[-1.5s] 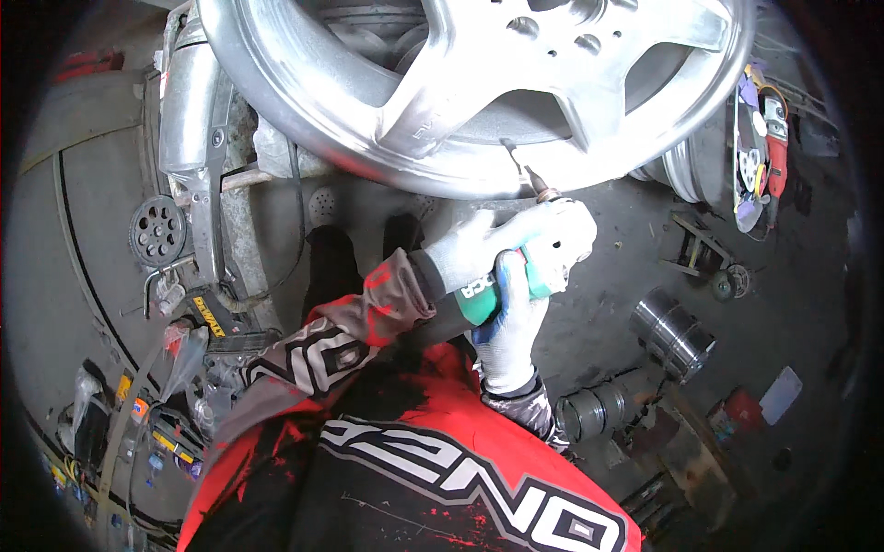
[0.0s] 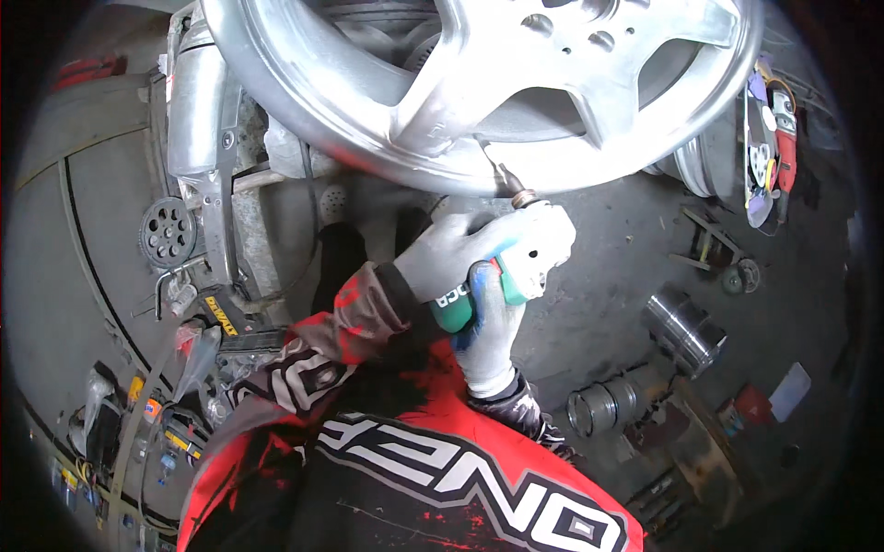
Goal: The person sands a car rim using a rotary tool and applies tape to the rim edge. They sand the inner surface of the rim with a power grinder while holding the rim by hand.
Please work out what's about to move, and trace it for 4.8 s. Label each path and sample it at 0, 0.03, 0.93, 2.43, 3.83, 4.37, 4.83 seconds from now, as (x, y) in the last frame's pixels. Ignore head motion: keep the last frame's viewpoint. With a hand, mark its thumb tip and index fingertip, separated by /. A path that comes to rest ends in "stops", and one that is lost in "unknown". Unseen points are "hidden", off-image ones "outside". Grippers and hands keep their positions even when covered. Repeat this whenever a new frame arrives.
green and silver angle grinder with sanding bit: (503, 269) (501, 270) (505, 268) (526, 271) (493, 274) (504, 281) (491, 280)
left hand: (512, 252)/(533, 218) (509, 249)/(527, 220) (508, 251)/(534, 219) (527, 257)/(542, 225) (497, 246)/(499, 229) (515, 245)/(519, 234) (495, 246)/(500, 238)
right hand: (475, 271)/(492, 251) (471, 272)/(489, 251) (485, 262)/(495, 241) (503, 267)/(512, 245) (461, 279)/(471, 261) (471, 281)/(476, 271) (459, 282)/(470, 261)

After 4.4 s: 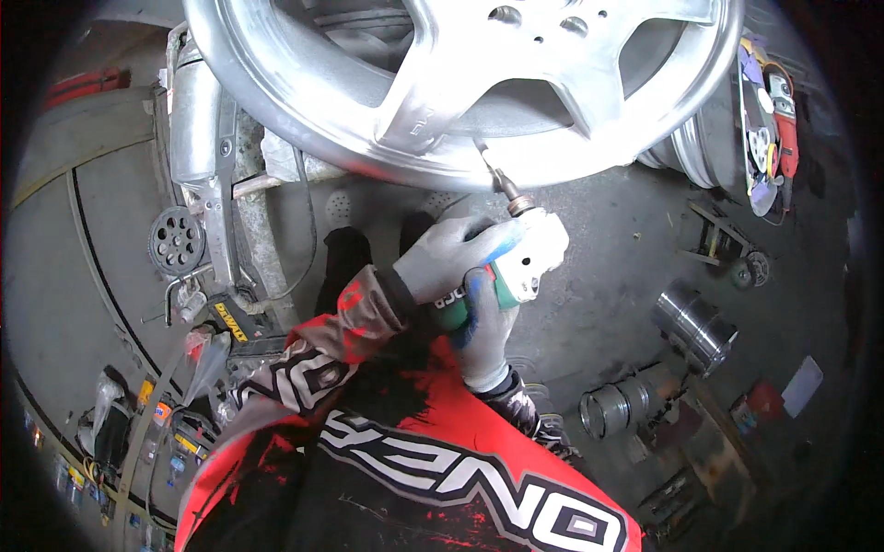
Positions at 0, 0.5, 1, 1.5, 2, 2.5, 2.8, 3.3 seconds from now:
green and silver angle grinder with sanding bit: (499, 276) (486, 276) (537, 267) (525, 265) (520, 262) (495, 263) (530, 261) (539, 259)
left hand: (507, 239)/(514, 229) (488, 241)/(494, 234) (537, 239)/(545, 226) (528, 259)/(545, 219) (525, 258)/(547, 220) (499, 227)/(509, 219) (521, 250)/(540, 212) (526, 246)/(547, 210)
right hand: (465, 276)/(470, 266) (454, 278)/(464, 257) (510, 263)/(526, 241) (495, 263)/(511, 246) (495, 260)/(509, 243) (467, 267)/(483, 247) (501, 254)/(515, 238) (506, 254)/(520, 238)

